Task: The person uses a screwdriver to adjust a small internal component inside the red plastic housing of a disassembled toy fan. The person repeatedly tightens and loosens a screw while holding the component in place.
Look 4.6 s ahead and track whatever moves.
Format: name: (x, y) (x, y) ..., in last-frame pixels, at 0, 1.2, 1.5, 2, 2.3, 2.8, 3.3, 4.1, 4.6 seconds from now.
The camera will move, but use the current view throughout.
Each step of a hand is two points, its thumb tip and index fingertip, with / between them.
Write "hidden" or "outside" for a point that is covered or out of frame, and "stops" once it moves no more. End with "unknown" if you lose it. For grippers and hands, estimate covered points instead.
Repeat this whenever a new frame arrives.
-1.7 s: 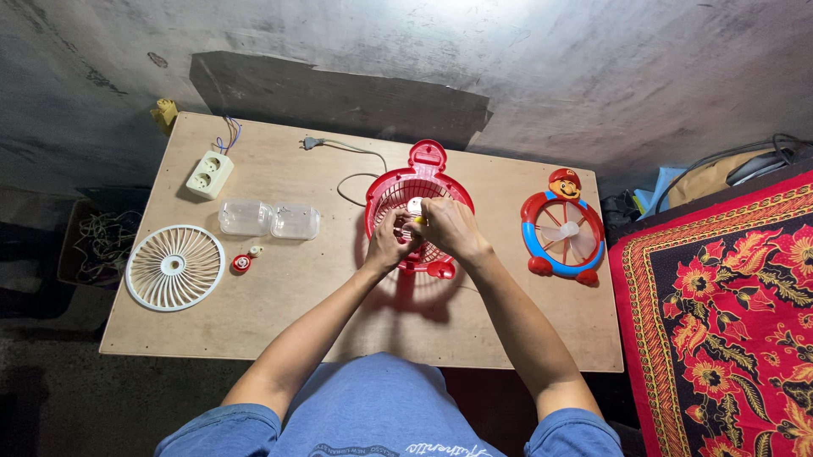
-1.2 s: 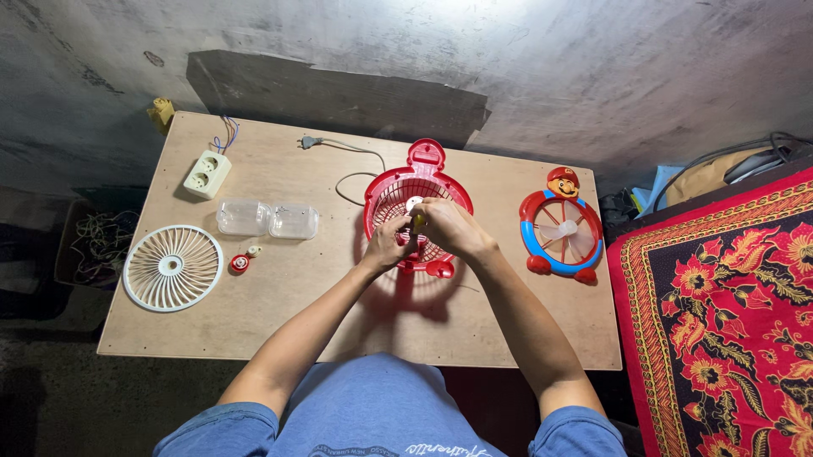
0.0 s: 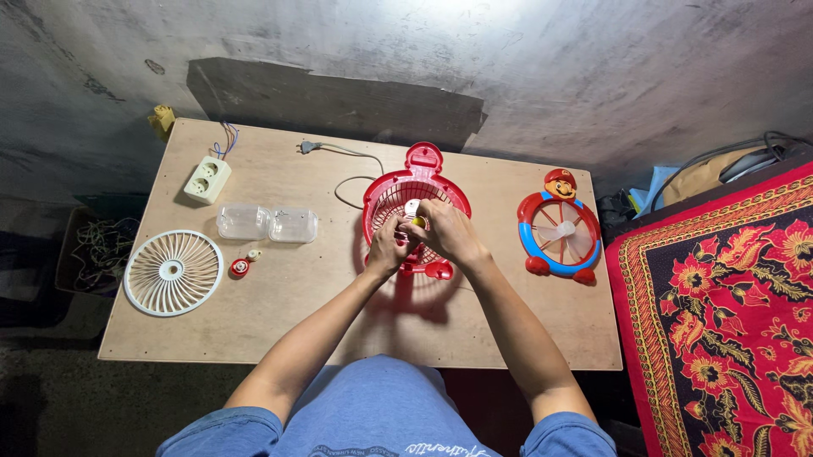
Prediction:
right hand: (407, 226)/(421, 217) (422, 236)/(408, 214) (412, 229)/(424, 213) (420, 240)/(407, 215) (410, 226)/(419, 210) (413, 237)/(401, 210) (404, 221)/(425, 215) (403, 225)/(421, 213) (409, 226)/(414, 213)

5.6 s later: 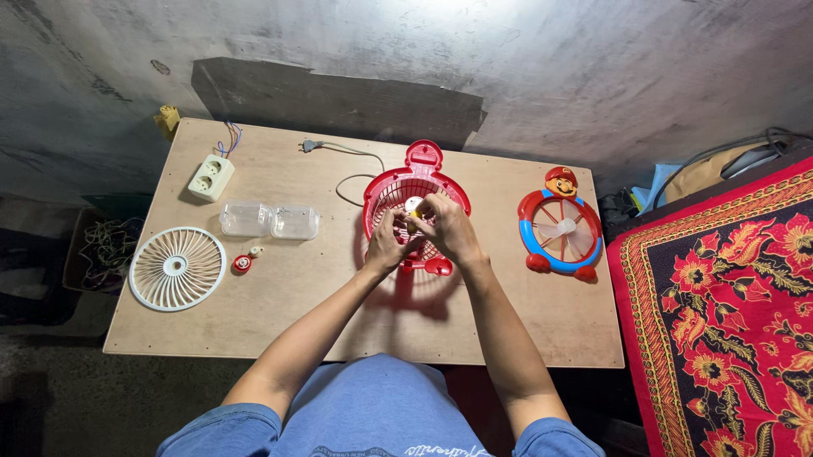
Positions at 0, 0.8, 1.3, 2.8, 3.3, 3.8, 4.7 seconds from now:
right hand: (409, 218)/(422, 210) (407, 223)/(419, 208) (416, 226)/(414, 207) (412, 227)/(405, 208) (409, 220)/(414, 200) (407, 225)/(420, 213) (408, 224)/(415, 196)

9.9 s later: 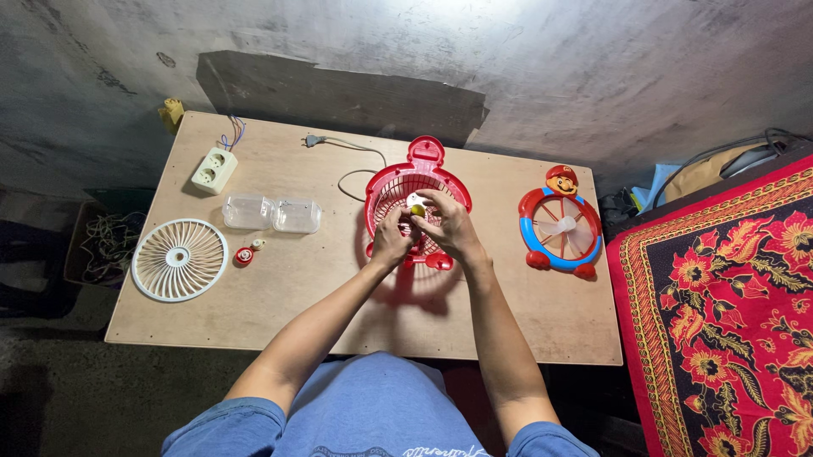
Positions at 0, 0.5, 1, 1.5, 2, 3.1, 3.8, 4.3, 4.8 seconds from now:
right hand: (411, 217)/(416, 191) (412, 214)/(425, 208) (415, 228)/(406, 201) (407, 220)/(426, 211) (411, 221)/(417, 209) (406, 215)/(419, 201) (408, 217)/(426, 211) (412, 220)/(418, 209) (414, 224)/(410, 200)

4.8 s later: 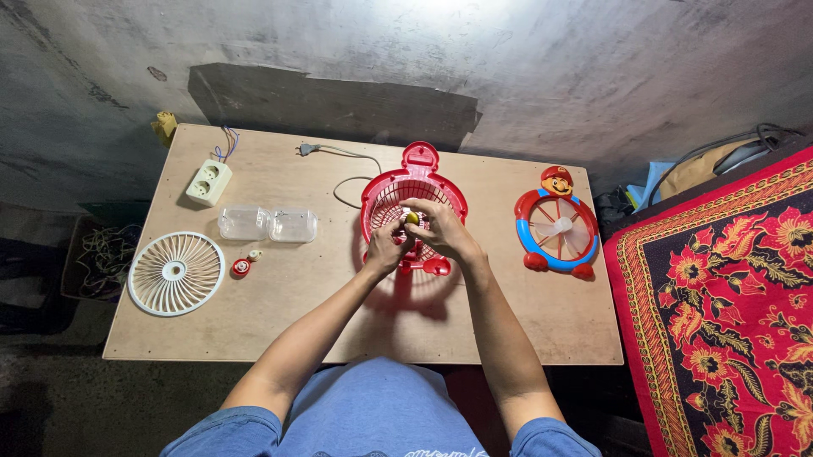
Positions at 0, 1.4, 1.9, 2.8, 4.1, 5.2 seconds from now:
right hand: (407, 227)/(402, 203) (406, 219)/(425, 213) (413, 222)/(422, 210) (409, 217)/(420, 209) (413, 225)/(408, 210) (409, 221)/(423, 213)

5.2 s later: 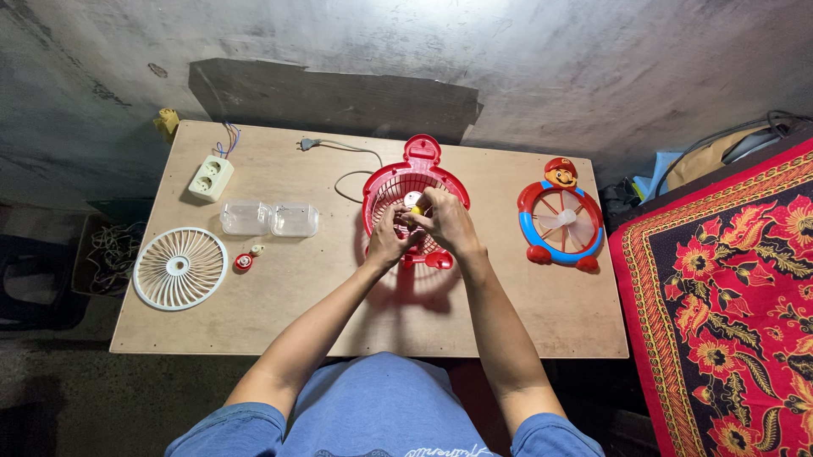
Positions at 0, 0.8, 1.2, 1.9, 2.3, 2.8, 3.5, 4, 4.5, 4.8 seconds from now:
yellow and black screwdriver: (414, 215) (410, 216) (410, 201) (351, 210) (341, 201) (338, 207) (342, 191) (334, 206) (338, 204) (347, 210)
left hand: (424, 232)/(405, 213) (417, 234)/(405, 220) (412, 214)/(405, 199) (354, 218)/(359, 196) (299, 217)/(292, 204) (302, 220)/(303, 220) (259, 147)/(266, 143) (258, 153)/(264, 147) (258, 154)/(265, 149) (270, 158)/(276, 153)
right hand: (407, 215)/(422, 207) (407, 217)/(421, 207) (419, 190)/(432, 161) (376, 229)/(365, 206) (355, 220)/(359, 207) (351, 226)/(358, 213) (354, 214)/(358, 195) (348, 227)/(349, 202) (352, 226)/(353, 198) (360, 228)/(360, 207)

